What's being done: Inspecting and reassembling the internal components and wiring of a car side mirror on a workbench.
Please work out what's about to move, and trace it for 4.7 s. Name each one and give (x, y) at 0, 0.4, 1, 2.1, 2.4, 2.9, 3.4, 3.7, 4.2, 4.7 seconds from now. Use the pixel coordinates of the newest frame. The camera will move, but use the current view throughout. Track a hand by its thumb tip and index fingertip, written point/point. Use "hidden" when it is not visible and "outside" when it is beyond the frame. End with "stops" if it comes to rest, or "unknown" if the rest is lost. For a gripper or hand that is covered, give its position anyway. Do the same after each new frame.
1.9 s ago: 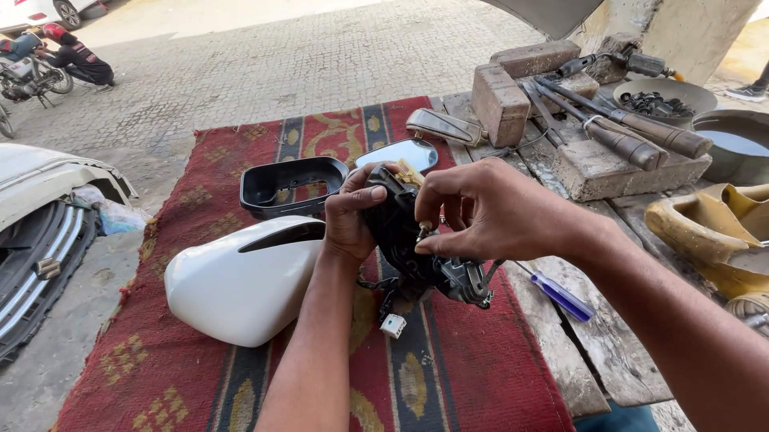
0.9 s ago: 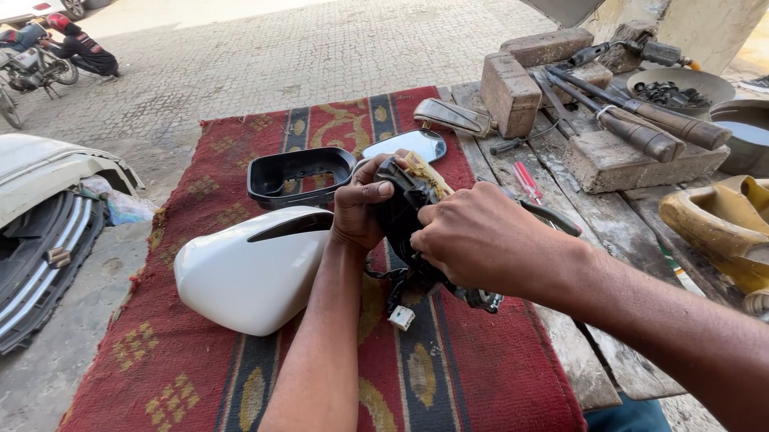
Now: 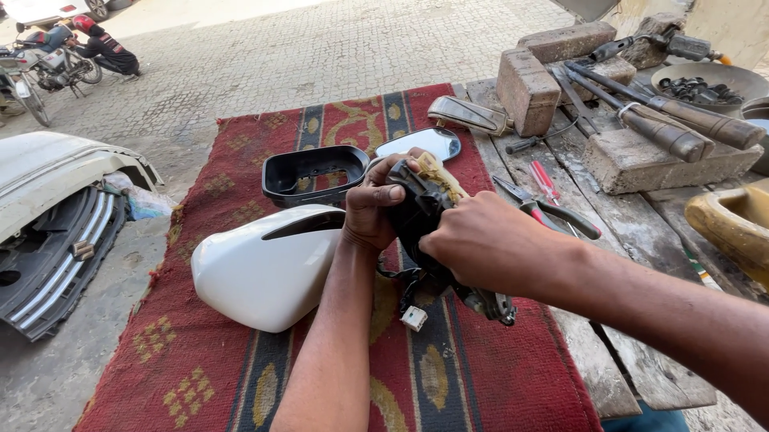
black side mirror internal assembly with wiring: (423, 226) (422, 224) (420, 224) (440, 218) (443, 220) (440, 217) (440, 217) (443, 218) (421, 190) (395, 203)
left hand: (399, 197)/(415, 169) (402, 194)/(418, 171) (400, 191)/(417, 165) (415, 173)/(423, 150) (417, 171)/(422, 149) (417, 174)/(421, 153) (420, 172)/(423, 152) (415, 169)/(424, 155) (408, 131)/(406, 115) (373, 138)/(373, 138)
right hand: (450, 244)/(459, 260) (444, 244)/(460, 258) (426, 248)/(443, 255) (433, 123)/(427, 131) (432, 130)/(429, 137) (431, 131)/(430, 140) (431, 132)/(431, 141) (432, 136)/(428, 144) (421, 113)/(407, 103) (395, 144)/(374, 135)

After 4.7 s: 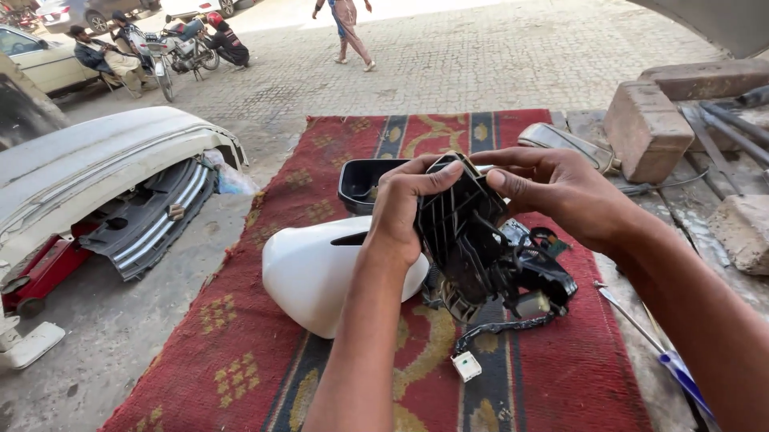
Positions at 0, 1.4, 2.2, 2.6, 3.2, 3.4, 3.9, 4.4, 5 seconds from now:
black side mirror internal assembly with wiring: (471, 240) (481, 235) (480, 231) (492, 235) (503, 238) (505, 238) (506, 239) (511, 242) (514, 239)
left hand: (460, 167)/(459, 165) (463, 168)/(470, 161) (471, 169)/(468, 167) (486, 174)/(479, 165) (496, 164)/(497, 165) (499, 167)/(500, 165) (502, 175)/(492, 170) (519, 191)/(507, 172) (525, 194)/(509, 173)
right hand: (486, 179)/(461, 163) (494, 180)/(476, 164) (494, 175)/(481, 157) (505, 180)/(490, 163) (518, 183)/(508, 170) (520, 183)/(510, 172) (522, 184)/(516, 170) (537, 199)/(530, 178) (538, 197)/(532, 180)

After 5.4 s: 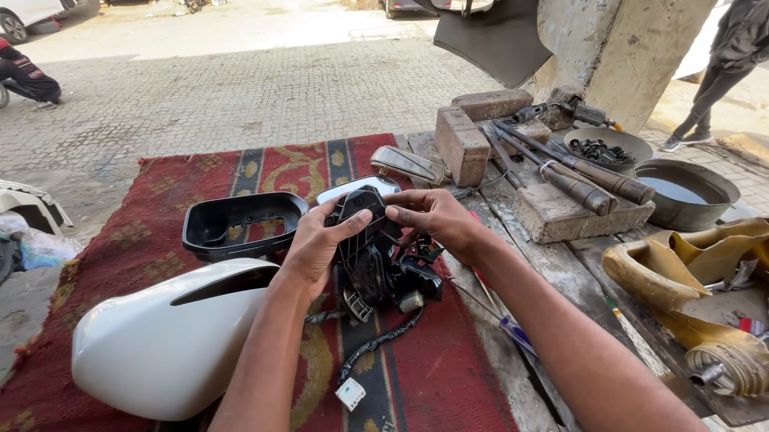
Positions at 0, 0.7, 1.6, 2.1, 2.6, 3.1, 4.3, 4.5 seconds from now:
left hand: (371, 213)/(359, 195) (372, 214)/(358, 193) (373, 213)/(361, 194) (382, 220)/(364, 194) (374, 230)/(362, 194) stops
right hand: (387, 213)/(381, 199) (383, 212)/(379, 201) (385, 213)/(380, 201) (387, 207)/(384, 198) (378, 219)/(382, 180) (388, 221)/(381, 185) (396, 202)/(376, 182) (396, 201)/(377, 181)

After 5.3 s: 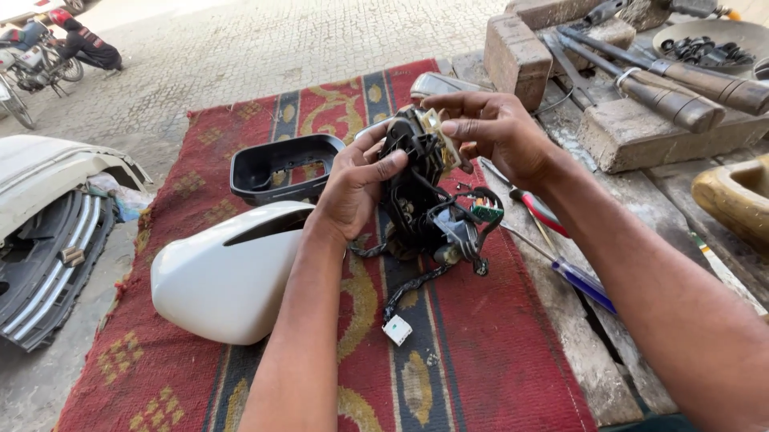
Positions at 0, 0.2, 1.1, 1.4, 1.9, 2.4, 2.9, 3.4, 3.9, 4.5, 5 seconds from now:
left hand: (406, 156)/(400, 121) (398, 137)/(401, 120) (416, 150)/(404, 121) (411, 144)/(402, 117) stops
right hand: (443, 125)/(428, 103) (444, 130)/(435, 105) (449, 127)/(444, 106) (448, 116)/(437, 108) (451, 121)/(438, 109) (449, 121)/(437, 111) stops

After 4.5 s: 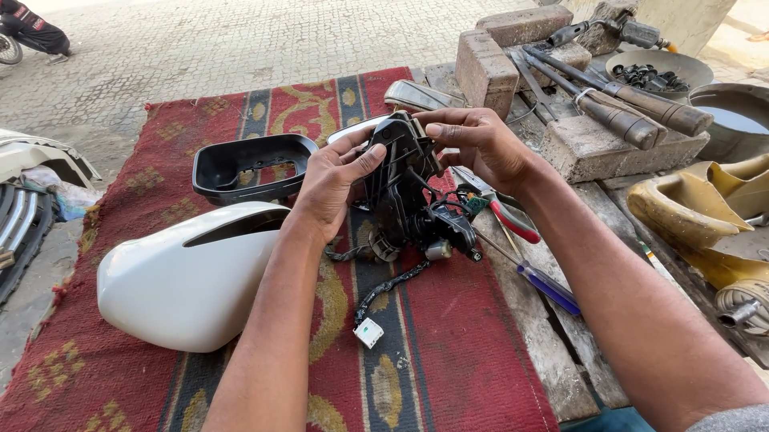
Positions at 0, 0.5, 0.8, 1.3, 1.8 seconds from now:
left hand: (386, 146)/(380, 125) (386, 146)/(381, 126) (386, 151)/(379, 132) (375, 147)/(370, 137) (376, 146)/(372, 135)

